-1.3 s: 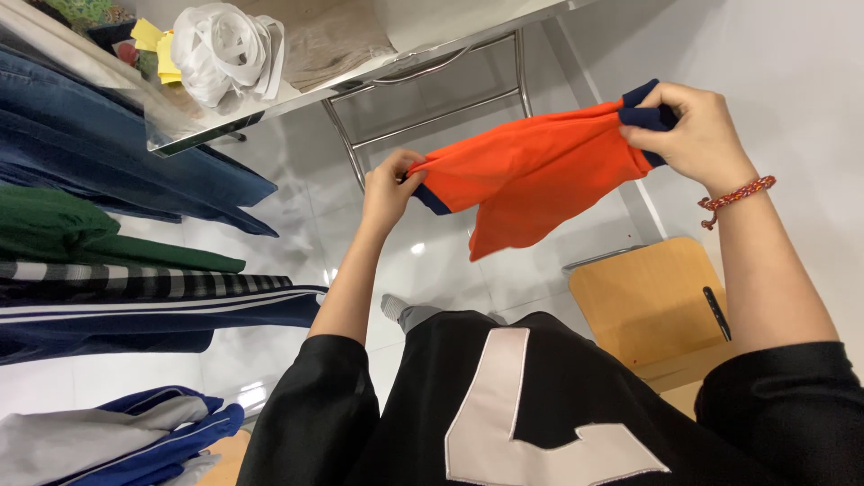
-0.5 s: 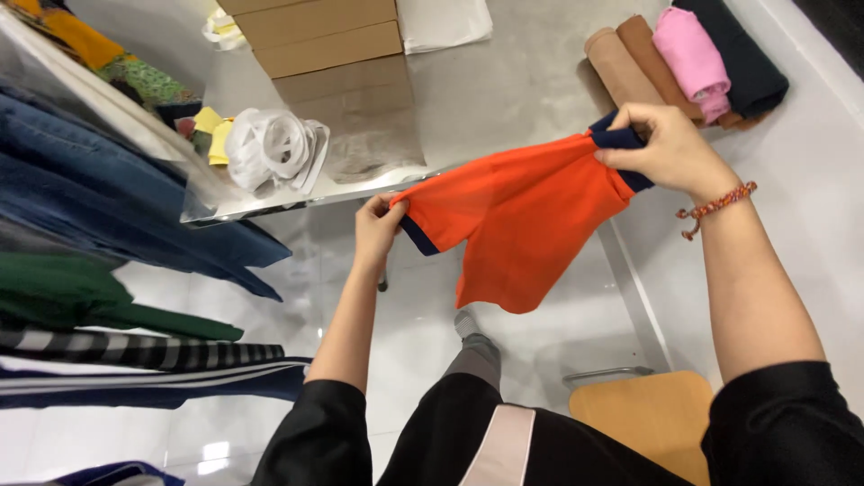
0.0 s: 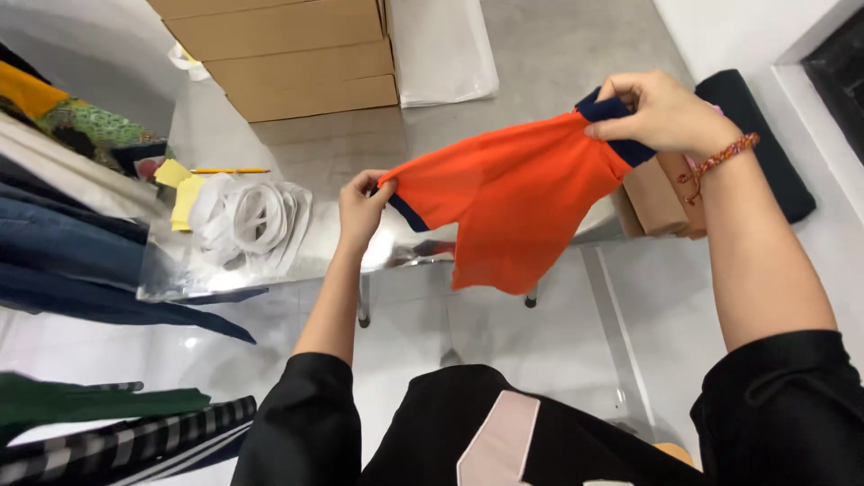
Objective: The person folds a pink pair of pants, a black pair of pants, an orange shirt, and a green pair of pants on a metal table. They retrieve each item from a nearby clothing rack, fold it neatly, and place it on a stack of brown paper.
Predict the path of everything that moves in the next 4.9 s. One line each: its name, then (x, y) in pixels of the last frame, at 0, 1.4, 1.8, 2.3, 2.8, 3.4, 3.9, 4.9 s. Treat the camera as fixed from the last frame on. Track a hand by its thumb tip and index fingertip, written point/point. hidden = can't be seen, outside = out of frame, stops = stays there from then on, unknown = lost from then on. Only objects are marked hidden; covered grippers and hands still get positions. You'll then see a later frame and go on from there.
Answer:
orange shirt with navy trim: (520, 200) (510, 157) (508, 157) (512, 151) (520, 157) (525, 163) (517, 167) (512, 157)
left hand: (391, 185)/(394, 182) (428, 157)/(436, 156) (448, 168)/(446, 164) (454, 176)/(433, 152) (490, 168)/(496, 139) (497, 208)/(478, 166) (475, 204)/(475, 183) (466, 144)/(460, 142)
right hand: (588, 135)/(602, 124) (539, 107)/(556, 93) (544, 97)/(556, 73) (474, 189)/(474, 159) (508, 164)/(508, 151) (527, 169)/(533, 144) (514, 164)/(520, 153) (550, 95)/(560, 91)

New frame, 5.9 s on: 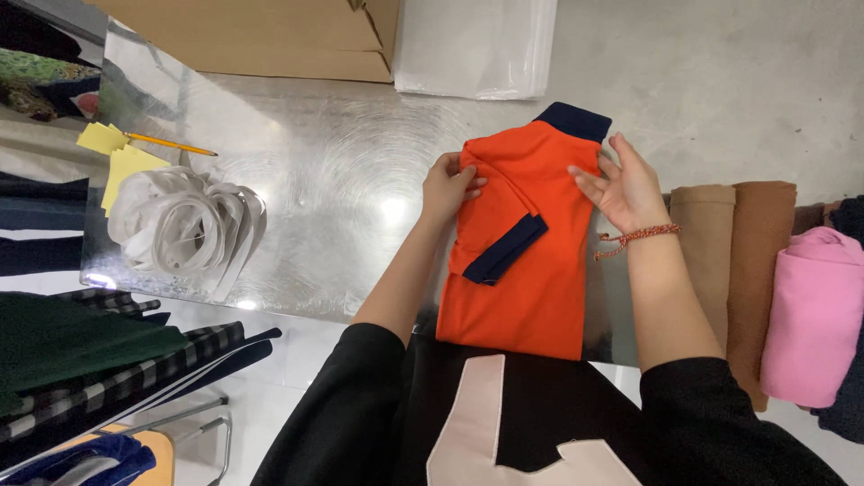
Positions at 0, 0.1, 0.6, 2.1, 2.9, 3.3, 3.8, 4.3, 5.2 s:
orange shirt with navy trim: (524, 232) (524, 234) (518, 259) (512, 286) (519, 289) (519, 284) (526, 277) (526, 281) (512, 284)
left hand: (472, 169)/(468, 158) (472, 165)/(465, 152) (459, 187)/(470, 178) (463, 242)/(471, 239) (478, 244)/(479, 216) (466, 237)/(472, 215) (478, 234)/(477, 219) (482, 234)/(467, 195) (445, 244)/(463, 232)
right hand: (619, 130)/(609, 140) (612, 119)/(599, 135) (592, 166)/(580, 186) (557, 250)/(557, 242) (560, 253)/(568, 228) (552, 255)/(558, 225) (568, 231)/(558, 193) (551, 253)/(553, 199) (552, 238)/(557, 209)

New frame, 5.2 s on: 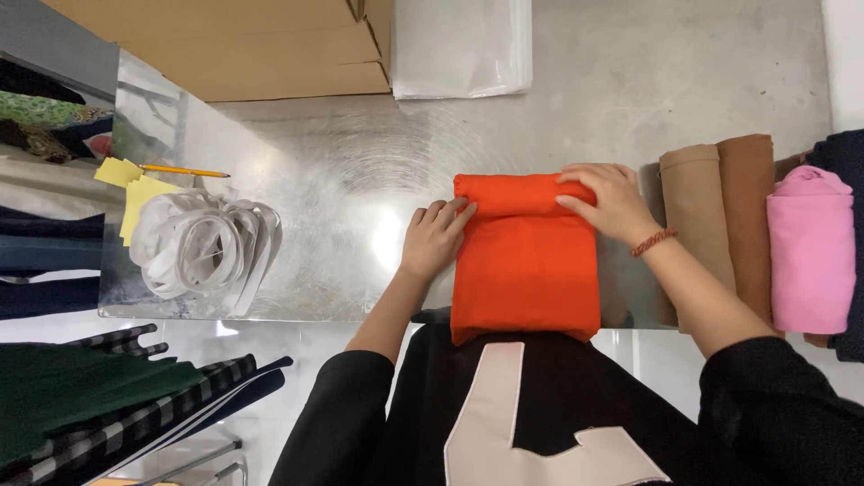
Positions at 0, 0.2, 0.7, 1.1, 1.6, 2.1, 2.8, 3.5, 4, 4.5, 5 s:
orange shirt with navy trim: (525, 251) (524, 252) (518, 264) (519, 262) (508, 239) (501, 231) (489, 244) (749, 218) (753, 237) hidden hidden
left hand: (457, 222)/(473, 207) (470, 218)/(472, 211) (479, 233)/(490, 215) (471, 246)/(484, 236) (474, 224)/(481, 199) (467, 244)/(472, 227) (453, 272)/(464, 245) (474, 243)/(471, 219) (465, 240)/(463, 219) (284, 297)/(285, 277) outside
right hand: (557, 202)/(557, 176) (547, 219)/(549, 175) (540, 236)/(548, 200) (534, 243)/(537, 198) (527, 228)/(536, 199) (529, 253)/(530, 206) (502, 284)/(516, 229) (716, 267)/(786, 241) (669, 223)/(715, 188) (379, 235)/(366, 204) outside

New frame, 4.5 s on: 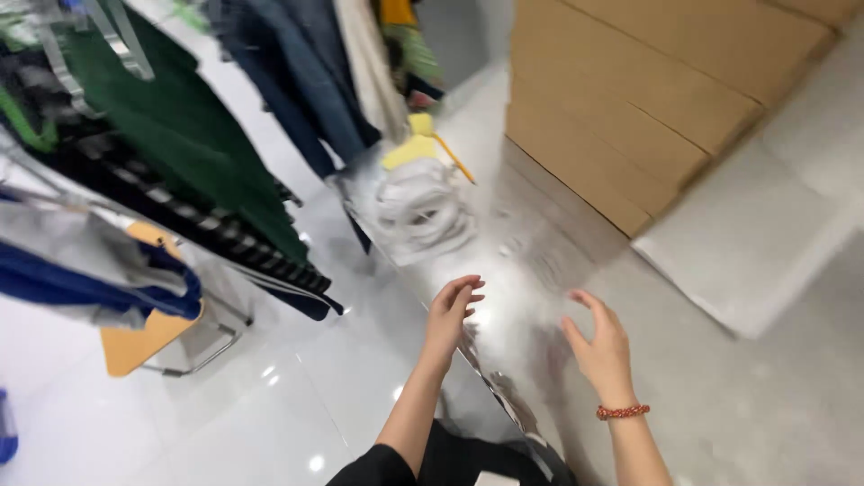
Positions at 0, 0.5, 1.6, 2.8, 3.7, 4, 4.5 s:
dark green garment: (189, 142) (189, 142) (189, 142) (168, 118) (233, 181) (245, 193) (266, 196)
silver wire hanger: hidden (107, 26) (107, 26) (118, 70) (96, 62) (110, 70) (110, 70)
left hand: (466, 290)/(476, 279) (200, 265)/(216, 249) (5, 44)/outside (130, 105)/(121, 108) (154, 110)/(170, 115) (173, 121)/(180, 118) (200, 151)/(203, 144)
right hand: (561, 320)/(573, 293) (244, 229)/(240, 202) (18, 6)/outside (62, 39)/(40, 8) outside (168, 77)/(172, 78) (214, 167)/(225, 166)

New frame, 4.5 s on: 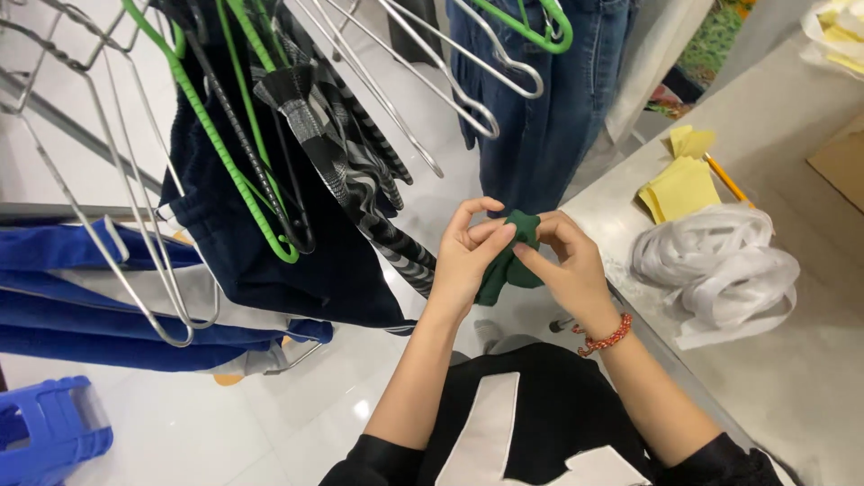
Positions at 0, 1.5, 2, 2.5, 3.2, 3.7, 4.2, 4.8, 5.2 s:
dark green garment: (513, 254) outside outside outside outside outside outside outside outside
left hand: (511, 229)/(502, 212) outside outside outside outside outside outside outside outside
right hand: (513, 246)/(531, 245) outside outside outside outside outside outside outside outside

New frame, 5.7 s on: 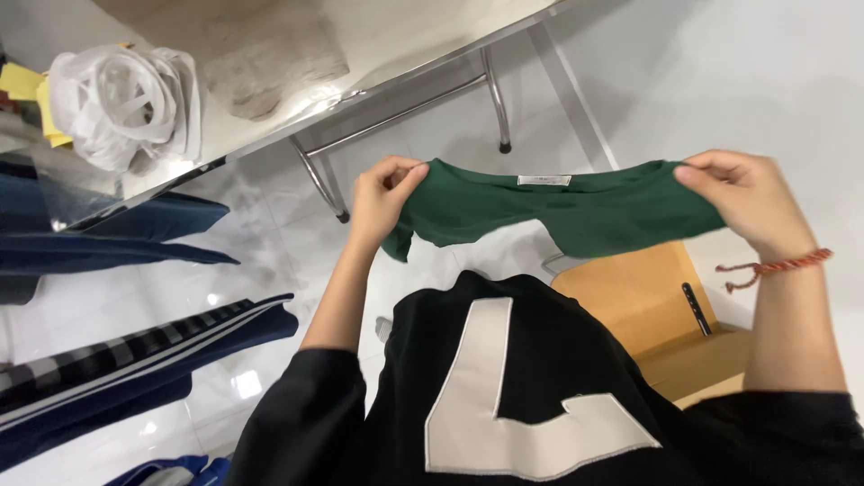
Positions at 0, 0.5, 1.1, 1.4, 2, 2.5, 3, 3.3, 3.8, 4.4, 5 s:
dark green garment: (553, 209) (518, 201) (498, 201) (491, 213) (498, 230) (527, 201) (536, 189) (554, 184) (584, 174) (587, 170) (597, 177)
left hand: (424, 169)/(426, 175) (467, 165)/(468, 165) (509, 178)/(513, 169) (515, 201)/(514, 173) (516, 189)/(526, 173) (468, 178)/(484, 180) (490, 192)/(487, 190) (481, 221)/(479, 222) (511, 201)/(500, 190) (493, 192)/(501, 183) (500, 203)/(497, 195)
right hand: (679, 170)/(676, 177) (572, 171)/(569, 179) (521, 177)/(508, 199) (527, 174)/(506, 195) (509, 172)/(522, 174) (522, 135)/(542, 155) (542, 115)/(568, 131) (590, 85)/(607, 104) (607, 91)/(623, 110) (631, 65)/(649, 87) (640, 72)/(653, 93)

